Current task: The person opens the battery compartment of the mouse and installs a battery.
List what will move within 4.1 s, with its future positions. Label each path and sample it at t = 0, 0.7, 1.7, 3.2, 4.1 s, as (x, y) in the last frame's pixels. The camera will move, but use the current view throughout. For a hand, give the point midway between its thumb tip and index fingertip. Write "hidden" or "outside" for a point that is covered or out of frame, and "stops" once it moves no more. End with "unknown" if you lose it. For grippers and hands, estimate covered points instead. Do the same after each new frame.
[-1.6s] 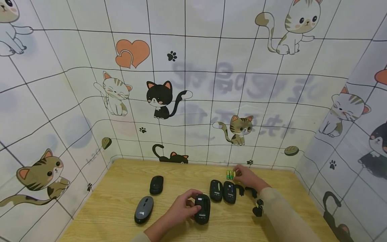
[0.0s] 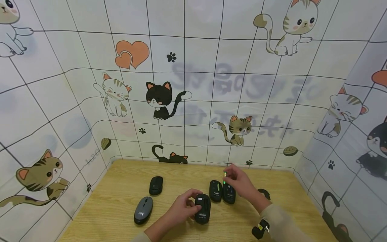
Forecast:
green and yellow battery: (225, 179) (213, 188) (208, 196) (208, 204) (206, 201)
right hand: (226, 176) (215, 185) (208, 195) (209, 197) (205, 203)

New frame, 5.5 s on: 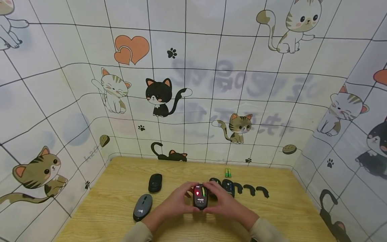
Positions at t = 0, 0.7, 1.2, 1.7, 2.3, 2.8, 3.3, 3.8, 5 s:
black wireless mouse: (200, 197) (199, 188) (200, 186) (201, 188) (201, 188) stops
green and yellow battery: (203, 192) (203, 184) (204, 181) (204, 183) (204, 183) (204, 183) (205, 183) hidden (205, 184)
left hand: (203, 197) (202, 189) (203, 188) (203, 188) (203, 189) (199, 187) (191, 184) (178, 179) (157, 180)
right hand: (204, 197) (203, 188) (204, 187) (204, 188) (205, 189) (206, 185) (201, 184) (190, 182) (164, 179)

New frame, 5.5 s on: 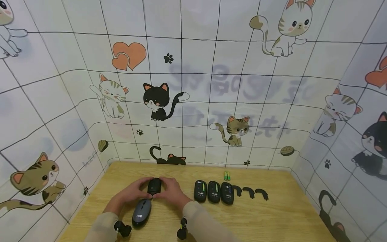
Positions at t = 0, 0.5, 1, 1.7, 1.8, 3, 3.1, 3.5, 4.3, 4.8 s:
black wireless mouse: (154, 187) (155, 187) (160, 183) (177, 187) (179, 188) (200, 197) stops
left hand: (155, 187) (155, 187) (161, 184) (177, 187) (179, 188) (201, 197) stops
right hand: (158, 187) (158, 188) (163, 185) (181, 188) (183, 188) (204, 198) (204, 199) (205, 199) (204, 197) (204, 194)

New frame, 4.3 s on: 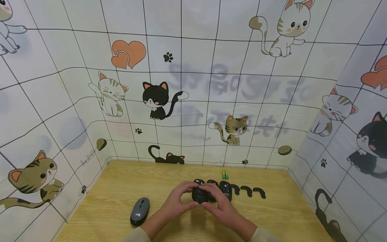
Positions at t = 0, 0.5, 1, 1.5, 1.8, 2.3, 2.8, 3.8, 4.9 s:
black wireless mouse: (201, 195) (200, 195) (199, 201) (199, 202) (198, 203) (199, 204) (200, 206) stops
black battery cover: hidden hidden (199, 193) (199, 193) (199, 193) (199, 194) (200, 195) (201, 193) (212, 186)
right hand: (203, 195) (203, 193) (203, 192) (202, 194) (202, 194) (203, 196) (203, 197) (204, 194) (214, 186)

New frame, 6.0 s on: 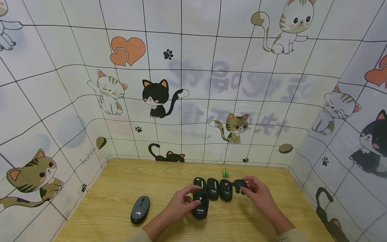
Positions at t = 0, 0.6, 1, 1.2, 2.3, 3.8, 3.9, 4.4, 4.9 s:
black battery cover: (240, 184) (262, 184) (271, 186) (272, 186) (271, 189) hidden hidden (272, 190) (272, 190)
right hand: (244, 184) (266, 184) (275, 185) (276, 186) (276, 188) (261, 177) (257, 176) (240, 173) (231, 171)

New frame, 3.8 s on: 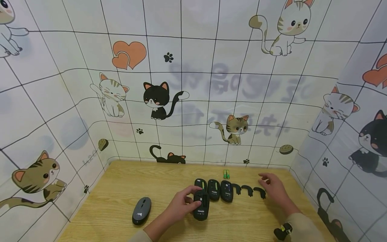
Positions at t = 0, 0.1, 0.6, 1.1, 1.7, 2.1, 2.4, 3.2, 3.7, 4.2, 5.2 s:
green and yellow battery: (229, 175) (229, 175) (229, 175) (229, 175) (228, 174) (230, 173) (231, 173) (230, 172) (222, 176) (212, 184) (205, 191)
right hand: (262, 178) (258, 177) (241, 174) (232, 173) (230, 173) (231, 173) (233, 173) (232, 170) (223, 174) (214, 180) (206, 189)

